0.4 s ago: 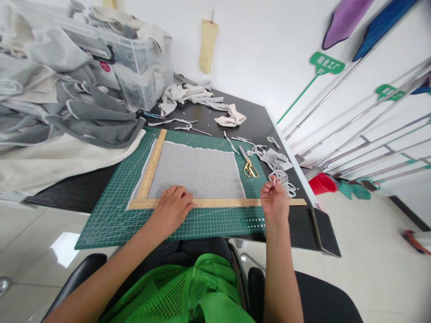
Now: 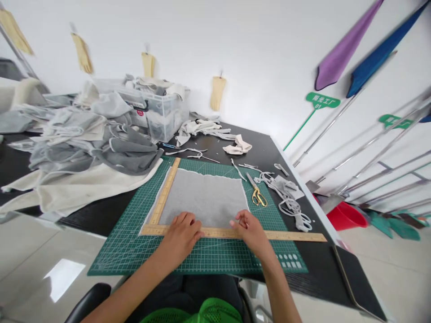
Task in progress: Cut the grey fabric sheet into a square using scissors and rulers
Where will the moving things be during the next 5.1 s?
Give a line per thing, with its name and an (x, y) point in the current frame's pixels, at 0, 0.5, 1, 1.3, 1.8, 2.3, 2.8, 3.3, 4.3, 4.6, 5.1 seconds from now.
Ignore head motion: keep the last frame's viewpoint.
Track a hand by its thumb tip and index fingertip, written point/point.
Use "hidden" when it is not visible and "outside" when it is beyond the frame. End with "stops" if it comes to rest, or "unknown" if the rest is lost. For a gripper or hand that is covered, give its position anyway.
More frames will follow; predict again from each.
short wooden ruler: (166, 188) (166, 188) (166, 188) (165, 190) (167, 191) (168, 189) (167, 189) (180, 189) (228, 189) stops
left hand: (201, 233)/(198, 235) (202, 237)/(197, 235) (196, 241)/(198, 235) (174, 188)/(178, 187) (166, 190)/(172, 182) (165, 190)/(172, 185) (164, 199)/(171, 183) (183, 201)/(191, 188) (237, 205)/(239, 193) (236, 202)/(237, 185) (239, 212)/(239, 193)
right hand: (233, 221)/(237, 222) (228, 229)/(228, 232) (228, 228)/(230, 231) (227, 229)/(230, 231) (224, 230)/(230, 233) (225, 229)/(230, 233) (228, 230)/(229, 232) (227, 230)/(229, 229) (228, 229)/(230, 222) stops

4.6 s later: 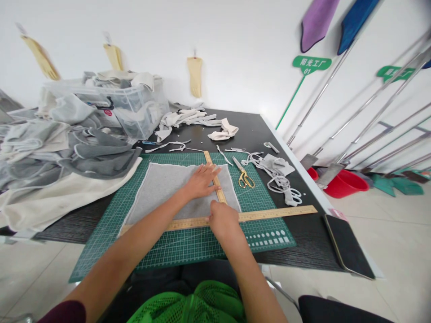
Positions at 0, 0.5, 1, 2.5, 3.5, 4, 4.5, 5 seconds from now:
short wooden ruler: (215, 177) (216, 178) (223, 179) stops
left hand: (220, 188)/(221, 171) (224, 197)/(224, 178) (228, 197)/(226, 181) (229, 200)/(228, 181) (229, 200)/(229, 182) (229, 202)/(232, 183) (230, 201)/(231, 184) (230, 203)/(228, 182)

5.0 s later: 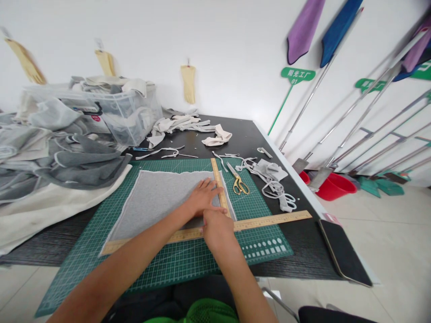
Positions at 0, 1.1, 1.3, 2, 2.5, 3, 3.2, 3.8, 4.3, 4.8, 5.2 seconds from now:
left hand: (224, 211)/(222, 189) (224, 212)/(222, 190) (224, 212)/(222, 190) (224, 210)/(223, 191) (224, 210)/(223, 191) (224, 210)/(223, 190) (223, 210)/(223, 190) (224, 210)/(222, 190) (223, 211)/(222, 190) (223, 211)/(222, 190) (221, 201)/(218, 184)

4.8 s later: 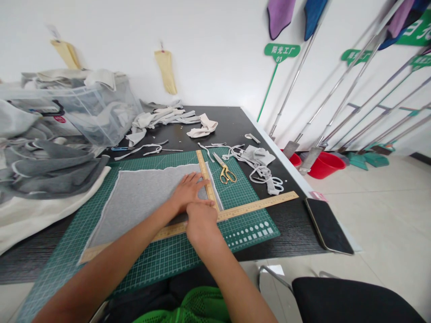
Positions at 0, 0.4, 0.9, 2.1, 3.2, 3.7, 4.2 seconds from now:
left hand: (210, 202)/(208, 181) (207, 192)/(204, 176) (194, 179)/(176, 168) (206, 200)/(212, 185) (210, 202)/(209, 179) unknown

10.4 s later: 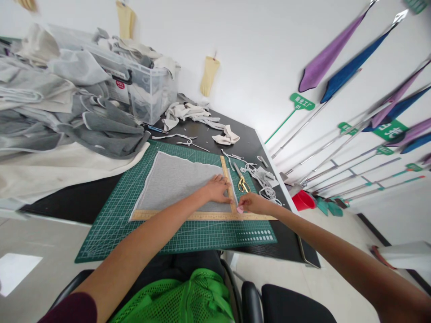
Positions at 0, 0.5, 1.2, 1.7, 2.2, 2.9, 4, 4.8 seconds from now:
short wooden ruler: (228, 181) (229, 182) (228, 182) (228, 182) (228, 182) (228, 182) (213, 174) (214, 174)
long wooden ruler: (213, 215) (213, 215) (213, 215) (213, 215) (213, 215) (213, 215) (214, 216) (234, 176)
pink tailor's chalk: (240, 209) (241, 203) (240, 210) (239, 208) (237, 201) (243, 199) hidden hidden
left hand: (234, 203)/(231, 186) (234, 204)/(231, 186) (234, 204)/(231, 185) (234, 204)/(231, 185) (234, 204)/(231, 185) (233, 203)/(232, 187) (221, 181)/(223, 170) (232, 186)/(227, 182)
right hand: (241, 209)/(241, 210) (240, 203)/(239, 206) (242, 210)/(239, 210) (242, 209)/(240, 211) (239, 201)/(238, 204) (245, 201)/(242, 199) (224, 217)/(223, 216) (227, 170)/(229, 172)

